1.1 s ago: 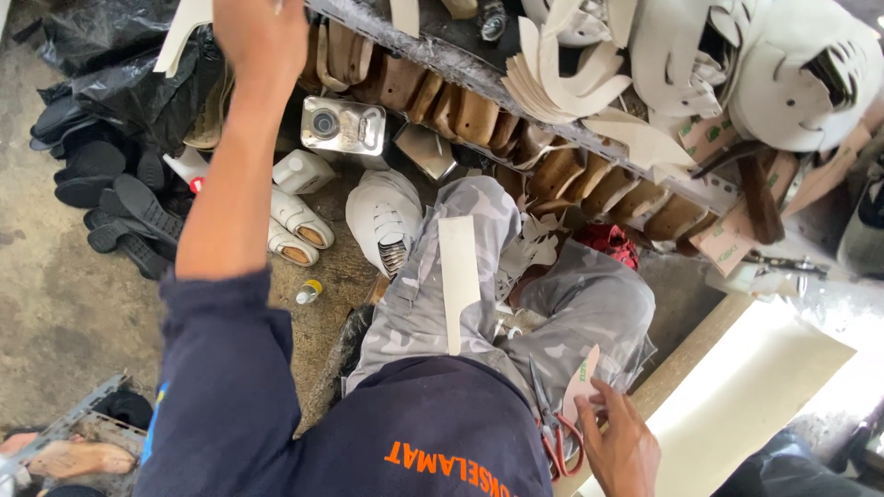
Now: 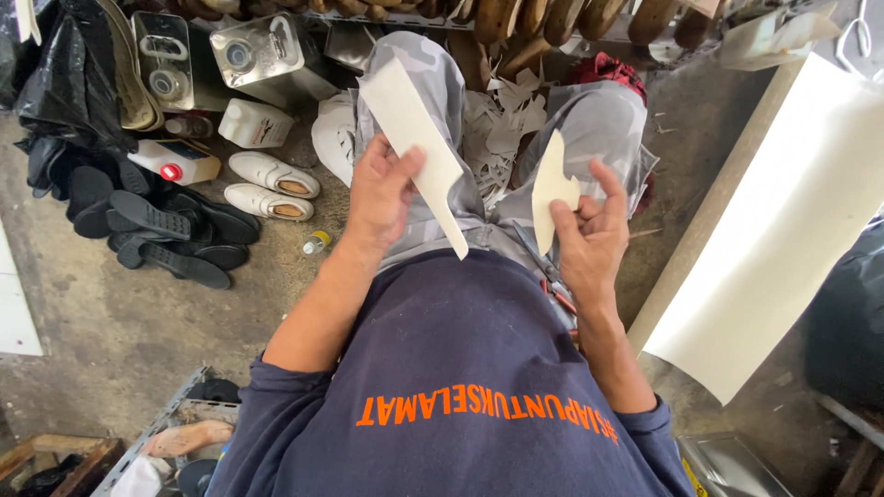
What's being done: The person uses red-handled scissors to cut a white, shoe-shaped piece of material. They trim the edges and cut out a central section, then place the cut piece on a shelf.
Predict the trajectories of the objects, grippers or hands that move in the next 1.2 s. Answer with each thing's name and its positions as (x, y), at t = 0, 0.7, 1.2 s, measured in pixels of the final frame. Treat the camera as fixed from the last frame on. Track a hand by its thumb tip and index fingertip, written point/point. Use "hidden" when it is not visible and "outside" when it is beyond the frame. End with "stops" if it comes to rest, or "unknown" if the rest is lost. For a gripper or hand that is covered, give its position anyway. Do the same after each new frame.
long white shoe-shaped piece: (417, 145) (478, 180) (481, 198)
small cream pointed cutout: (552, 189) (533, 244) (517, 290)
left hand: (424, 151)/(413, 136) (494, 194)/(487, 175) (482, 160)/(506, 132)
right hand: (558, 206)/(595, 169) (509, 248)/(521, 240) (508, 257)/(511, 267)

